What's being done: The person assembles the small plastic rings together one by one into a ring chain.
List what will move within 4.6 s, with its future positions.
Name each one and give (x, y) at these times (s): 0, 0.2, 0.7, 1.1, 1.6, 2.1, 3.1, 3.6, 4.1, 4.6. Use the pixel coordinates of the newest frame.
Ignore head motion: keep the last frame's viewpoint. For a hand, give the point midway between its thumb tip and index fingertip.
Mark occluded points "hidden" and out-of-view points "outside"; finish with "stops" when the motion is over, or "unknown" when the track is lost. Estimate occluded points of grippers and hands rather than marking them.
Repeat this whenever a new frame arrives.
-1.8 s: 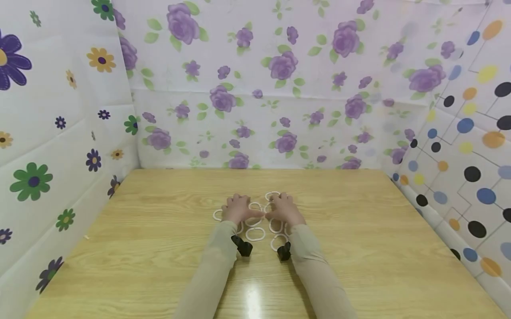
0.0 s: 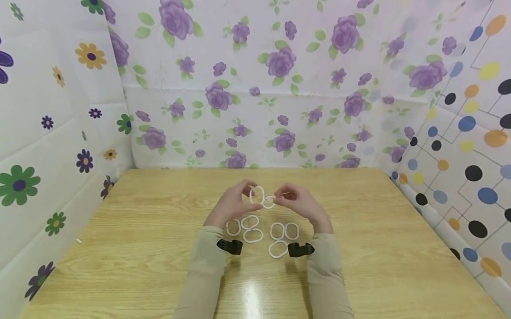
white plastic ring: (257, 196) (258, 194) (260, 194) (264, 195) (264, 194) (263, 194) (265, 199) (265, 204) (264, 212) (266, 214)
left hand: (257, 195) (258, 194) (260, 194) (263, 195) (264, 194) (264, 194) (259, 196) (260, 202) (260, 209) (264, 204)
right hand: (272, 196) (277, 192) (275, 189) (273, 190) (273, 191) (273, 191) (280, 189) (282, 188) (279, 194) (273, 197)

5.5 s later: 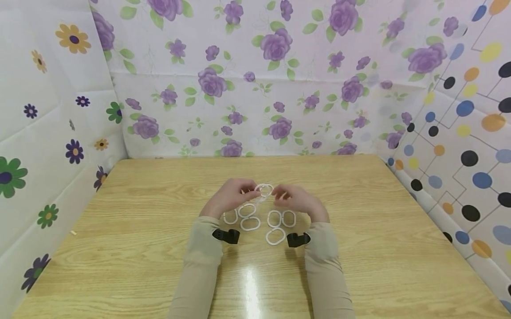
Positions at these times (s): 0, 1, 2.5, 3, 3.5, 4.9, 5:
white plastic ring: (260, 199) (260, 205) (262, 204) (259, 205) (257, 207) (254, 208) (253, 208)
white plastic ring: (263, 189) (261, 191) (263, 193) (263, 194) (263, 191) (258, 197) (256, 196)
white plastic ring: (274, 218) (278, 223) (268, 202) (269, 198) (270, 188) (261, 184) (260, 186)
right hand: (270, 197) (273, 215) (267, 193) (268, 189) (270, 181) (265, 185) (265, 186)

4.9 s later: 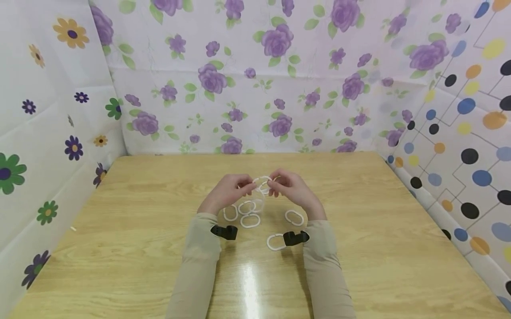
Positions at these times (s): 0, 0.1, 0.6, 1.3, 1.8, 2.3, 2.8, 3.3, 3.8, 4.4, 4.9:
white plastic ring: (250, 221) (250, 221) (250, 221) (250, 223) (252, 220) (262, 223) (264, 191) (267, 187) (268, 184) (265, 180) (262, 178)
left hand: (253, 186) (251, 184) (246, 178) (245, 180) (245, 181) (248, 181) (250, 182) (252, 185) (257, 187) (255, 183) (253, 180)
right hand: (265, 182) (265, 183) (260, 209) (250, 221) (254, 217) (254, 213) (259, 190) (263, 184) (263, 182) (265, 180) (265, 178)

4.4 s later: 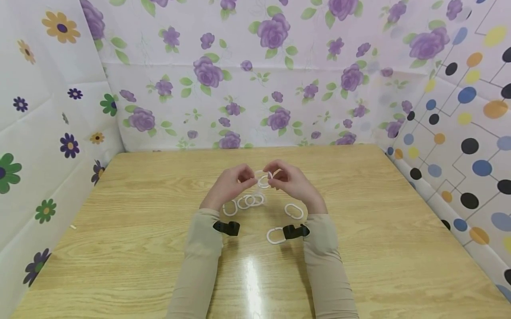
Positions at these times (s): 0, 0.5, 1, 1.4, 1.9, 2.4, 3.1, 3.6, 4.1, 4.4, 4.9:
white plastic ring: (254, 200) (251, 200) (248, 194) (241, 191) (237, 190) (237, 189) (238, 189) (239, 192) (243, 194) (244, 196) (249, 198)
white plastic ring: (260, 195) (256, 192) (248, 183) (241, 178) (236, 177) (236, 177) (236, 178) (238, 181) (242, 183) (245, 185) (254, 192)
white plastic ring: (260, 183) (256, 181) (248, 171) (240, 166) (236, 165) (237, 167) (236, 167) (239, 169) (241, 172) (244, 175) (254, 182)
white plastic ring: (263, 175) (260, 173) (252, 162) (241, 154) (237, 153) (238, 154) (238, 155) (241, 158) (244, 160) (246, 163) (249, 171)
white plastic ring: (246, 202) (246, 202) (246, 202) (246, 202) (246, 204) (251, 209) (256, 203) (259, 194) (257, 179) stops
left hand: (253, 179) (251, 175) (242, 163) (232, 156) (228, 155) (229, 156) (229, 157) (232, 160) (235, 162) (237, 163) (242, 167)
right hand: (263, 175) (263, 173) (260, 175) (251, 193) (242, 204) (248, 208) (254, 200) (255, 190) (260, 175) (258, 176) (261, 172)

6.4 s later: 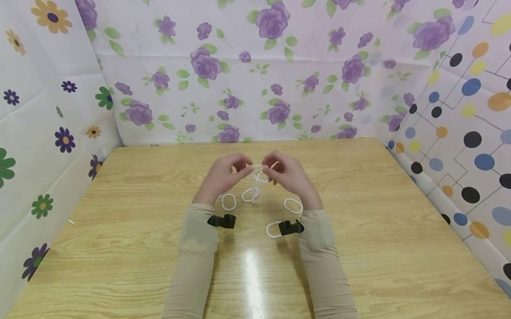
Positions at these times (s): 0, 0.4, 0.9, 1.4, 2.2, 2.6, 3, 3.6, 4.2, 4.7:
white plastic ring: (257, 168) (257, 167) (250, 156) (248, 153) (248, 156) (245, 157) (248, 159) (252, 164) (254, 164) (256, 166)
white plastic ring: (228, 202) (228, 202) (228, 202) (228, 202) (244, 210) (249, 200) (262, 174) (264, 163) stops
left hand: (250, 167) (250, 166) (241, 158) (239, 155) (237, 155) (235, 155) (239, 157) (246, 162) (248, 163) (250, 163)
right hand: (260, 167) (261, 164) (260, 166) (238, 203) (244, 213) (248, 193) (264, 170) (267, 160) stops

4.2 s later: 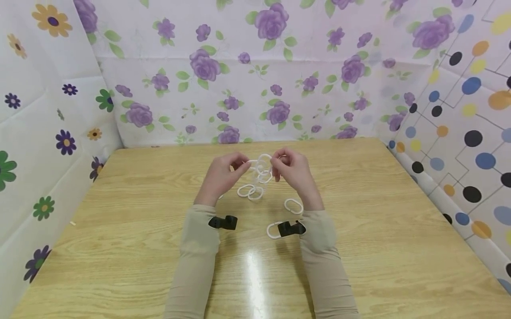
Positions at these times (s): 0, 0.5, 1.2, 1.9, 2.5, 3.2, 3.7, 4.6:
white plastic ring: (255, 193) (255, 190) (255, 199) (249, 200) (246, 196) (241, 191) hidden hidden
white plastic ring: (264, 163) (263, 162) (260, 157) (252, 156) (248, 156) (250, 161) (251, 166) (248, 166)
white plastic ring: (216, 193) (216, 193) (216, 193) (216, 193) (216, 193) (215, 195) (230, 209) (248, 202)
left hand: (248, 164) (250, 164) (248, 161) (239, 157) (236, 157) (239, 160) (241, 163) (238, 164)
right hand: (268, 160) (267, 159) (265, 157) (259, 162) (233, 197) (215, 205) (233, 213) (246, 192)

